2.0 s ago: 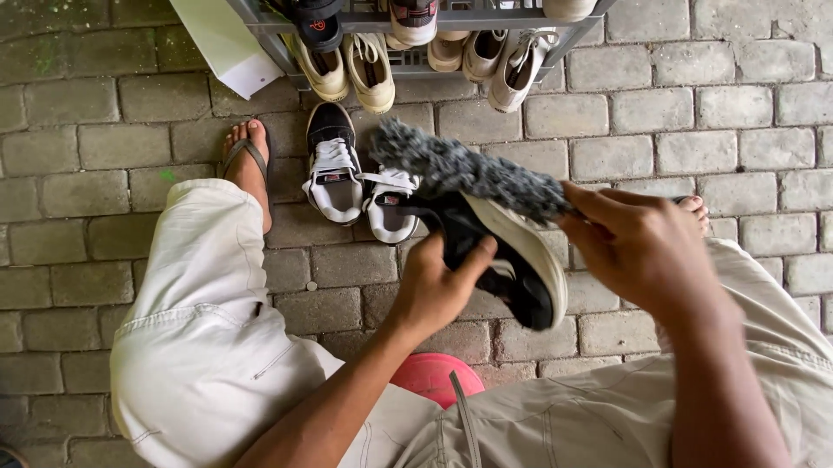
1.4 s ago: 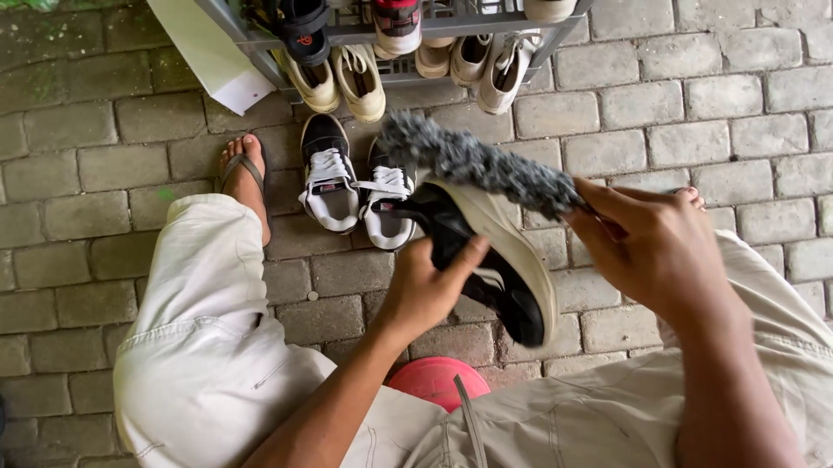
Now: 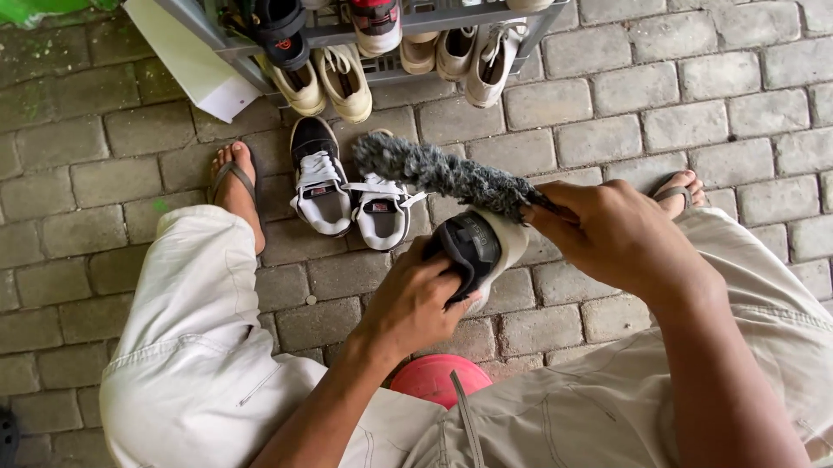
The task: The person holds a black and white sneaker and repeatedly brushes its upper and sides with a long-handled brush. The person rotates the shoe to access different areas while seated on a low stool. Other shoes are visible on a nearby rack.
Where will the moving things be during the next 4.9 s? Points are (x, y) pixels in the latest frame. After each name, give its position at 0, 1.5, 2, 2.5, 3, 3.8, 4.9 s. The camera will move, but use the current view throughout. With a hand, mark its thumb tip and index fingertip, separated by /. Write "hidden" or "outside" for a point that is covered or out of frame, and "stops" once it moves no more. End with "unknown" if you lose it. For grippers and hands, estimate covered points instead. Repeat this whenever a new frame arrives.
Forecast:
black strap sneaker with white sole: (475, 254) (361, 178) (420, 194) (441, 192) (460, 198) (514, 225) (469, 207)
gray fluffy long-handled brush: (449, 175) (443, 167) (433, 131) (429, 112) (479, 64) (551, 37) (488, 82)
left hand: (464, 297)/(464, 285) (386, 231)/(394, 203) (449, 233)/(435, 206) (443, 242)/(438, 243) (458, 248)/(428, 277) (482, 309)/(424, 315) (473, 266)/(433, 298)
right hand: (540, 216)/(557, 230) (529, 220)/(539, 233) (502, 196)/(502, 197) (503, 195)/(508, 201) (551, 169)/(550, 164) (604, 126)/(618, 152) (540, 174)/(557, 183)

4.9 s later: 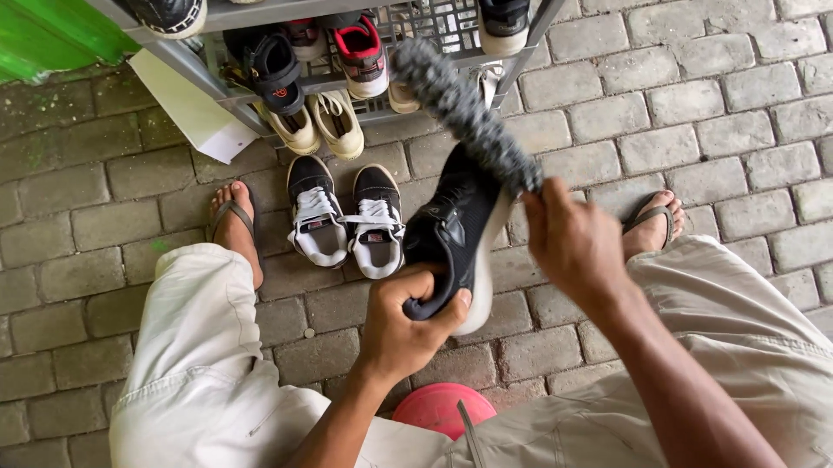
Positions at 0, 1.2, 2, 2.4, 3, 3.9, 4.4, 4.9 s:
black strap sneaker with white sole: (458, 234) (466, 235) (461, 227) (456, 223) (465, 231) (493, 246) (501, 243) (497, 232)
gray fluffy long-handled brush: (471, 120) (472, 126) (443, 180) (456, 152) (517, 95) (511, 119) (538, 110) (557, 99)
left hand: (465, 290)/(428, 322) (458, 301)/(436, 320) (458, 298)/(443, 307) (452, 298)/(420, 313) (451, 301)/(415, 314) (470, 315)/(442, 331) (479, 317)/(456, 326) (471, 310)/(467, 319)
right hand: (524, 201)/(541, 209) (543, 194)/(560, 204) (520, 238)/(537, 247) (525, 217)/(541, 229) (543, 176)/(554, 209) (567, 183)/(595, 208) (585, 180)/(609, 210) (560, 168)/(599, 202)

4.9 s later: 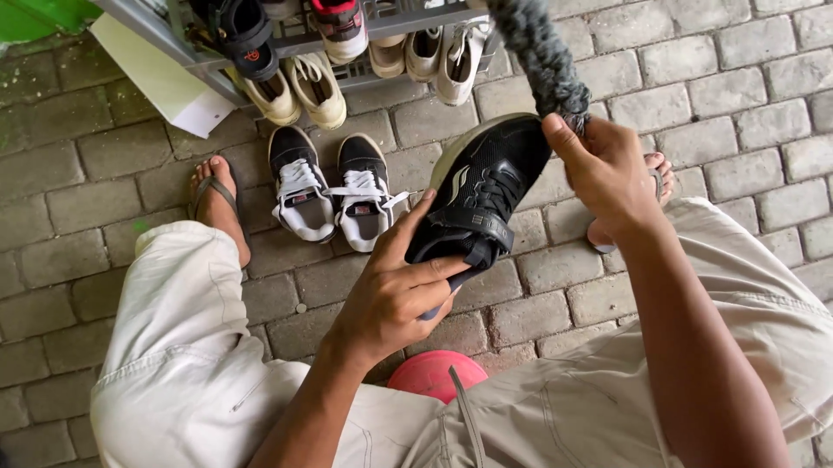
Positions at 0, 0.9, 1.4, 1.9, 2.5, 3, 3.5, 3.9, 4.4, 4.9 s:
black strap sneaker with white sole: (479, 198) (439, 153) (403, 181) (375, 176) (383, 186) (391, 204) (399, 195) (387, 190) (364, 184) (390, 196)
gray fluffy long-handled brush: (538, 52) (548, 67) (471, 66) (427, 80) (355, 192) (374, 162) (419, 120) (435, 126) (430, 103) (380, 132)
left hand: (455, 278)/(450, 287) (419, 218)/(397, 193) (395, 202)/(400, 205) (377, 200)/(383, 188) (373, 211)/(399, 224) (384, 215)/(403, 240) (383, 213)/(407, 234) (381, 216)/(400, 242) (365, 214)/(385, 236) (394, 218)/(406, 252)
right hand: (542, 127)/(583, 161) (523, 144)/(542, 143) (488, 162)/(495, 167) (503, 158)/(494, 119) (468, 207)/(445, 180) (477, 188)/(453, 159) (497, 167)/(492, 140) (511, 170)/(507, 148) (504, 161)/(507, 149) (472, 176)/(478, 157)

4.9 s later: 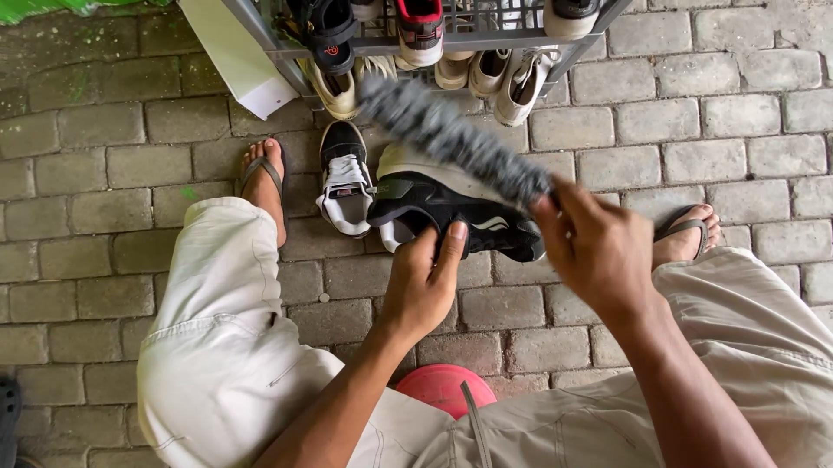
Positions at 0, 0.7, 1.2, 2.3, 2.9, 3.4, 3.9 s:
black strap sneaker with white sole: (453, 205) (443, 196) (448, 192) (416, 191) (446, 201) (474, 233) (485, 258)
gray fluffy long-handled brush: (456, 143) (485, 118) (471, 108) (452, 159) (460, 134) (486, 121) (477, 128)
left hand: (455, 228)/(457, 262) (446, 224)/(449, 258) (445, 223)/(457, 252) (415, 218)/(435, 225) (452, 230)/(460, 263) (469, 240)/(455, 269) (469, 259)/(447, 275)
right hand: (540, 200)/(547, 183) (548, 184)/(565, 137) (540, 190)/(536, 153) (543, 201)/(533, 174) (530, 187)/(527, 159) (561, 179)/(556, 151) (553, 188)/(556, 156)

